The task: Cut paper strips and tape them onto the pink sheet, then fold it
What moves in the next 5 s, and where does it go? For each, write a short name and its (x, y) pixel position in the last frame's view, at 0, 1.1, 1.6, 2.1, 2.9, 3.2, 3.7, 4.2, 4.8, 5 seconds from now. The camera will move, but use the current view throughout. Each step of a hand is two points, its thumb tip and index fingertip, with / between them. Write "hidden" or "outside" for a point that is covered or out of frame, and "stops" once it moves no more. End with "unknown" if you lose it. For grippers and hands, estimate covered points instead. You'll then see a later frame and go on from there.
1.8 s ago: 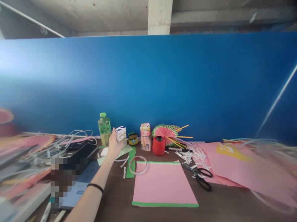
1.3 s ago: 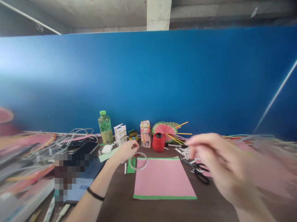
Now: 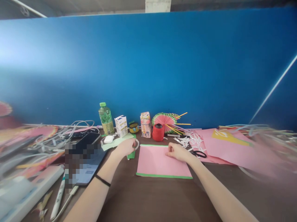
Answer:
smartphone with charging cable: (90, 165) (90, 165) (90, 165) (90, 165) (90, 165) (90, 165) (90, 165) (94, 167) stops
left hand: (133, 150)/(134, 149) (137, 163)/(143, 158) (136, 165)/(141, 161) (132, 170)/(133, 157) (134, 159)/(136, 149) (138, 162)/(140, 155) (124, 152)/(124, 146) (108, 157)/(98, 148) (107, 157)/(98, 146) (106, 158)/(99, 145)

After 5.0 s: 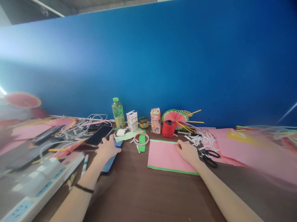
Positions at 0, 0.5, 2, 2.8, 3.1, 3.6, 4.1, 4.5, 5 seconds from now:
smartphone with charging cable: (110, 156) (123, 140) (148, 150) stops
left hand: (119, 148)/(112, 137) (132, 139)/(122, 122) (150, 152)/(148, 132) stops
right hand: (178, 145)/(179, 147) (178, 145)/(179, 147) (156, 143)/(158, 149) (154, 148)/(155, 148) (156, 144)/(156, 148) (151, 155)/(154, 147) (151, 154)/(155, 148) (153, 149)/(156, 148) (153, 150)/(156, 147)

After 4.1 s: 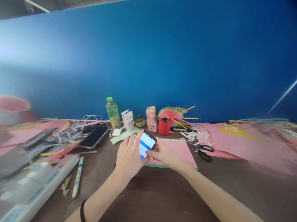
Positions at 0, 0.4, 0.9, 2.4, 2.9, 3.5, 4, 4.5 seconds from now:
smartphone with charging cable: (143, 149) (143, 149) (143, 149) (144, 150) (144, 150) (144, 150) (146, 149) (128, 146)
left hand: (143, 153)/(143, 131) (145, 151)/(142, 131) (145, 152)/(143, 131) (146, 152)/(143, 132) (146, 152)/(143, 131) (146, 152)/(144, 132) (146, 155)/(146, 133) (133, 145)/(127, 126)
right hand: (146, 153)/(150, 146) (148, 148)/(151, 147) (148, 149)/(151, 146) (147, 148)/(151, 146) (148, 147)/(151, 146) (149, 144)/(152, 146) (146, 153)/(150, 143) (156, 140)/(155, 137)

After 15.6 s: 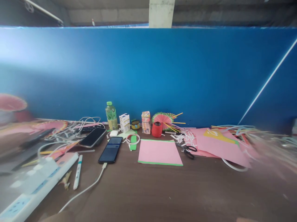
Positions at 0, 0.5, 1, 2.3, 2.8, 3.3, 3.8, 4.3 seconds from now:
smartphone with charging cable: (111, 150) (111, 150) (111, 150) (104, 148) (106, 146) (108, 144) (105, 147) (105, 147)

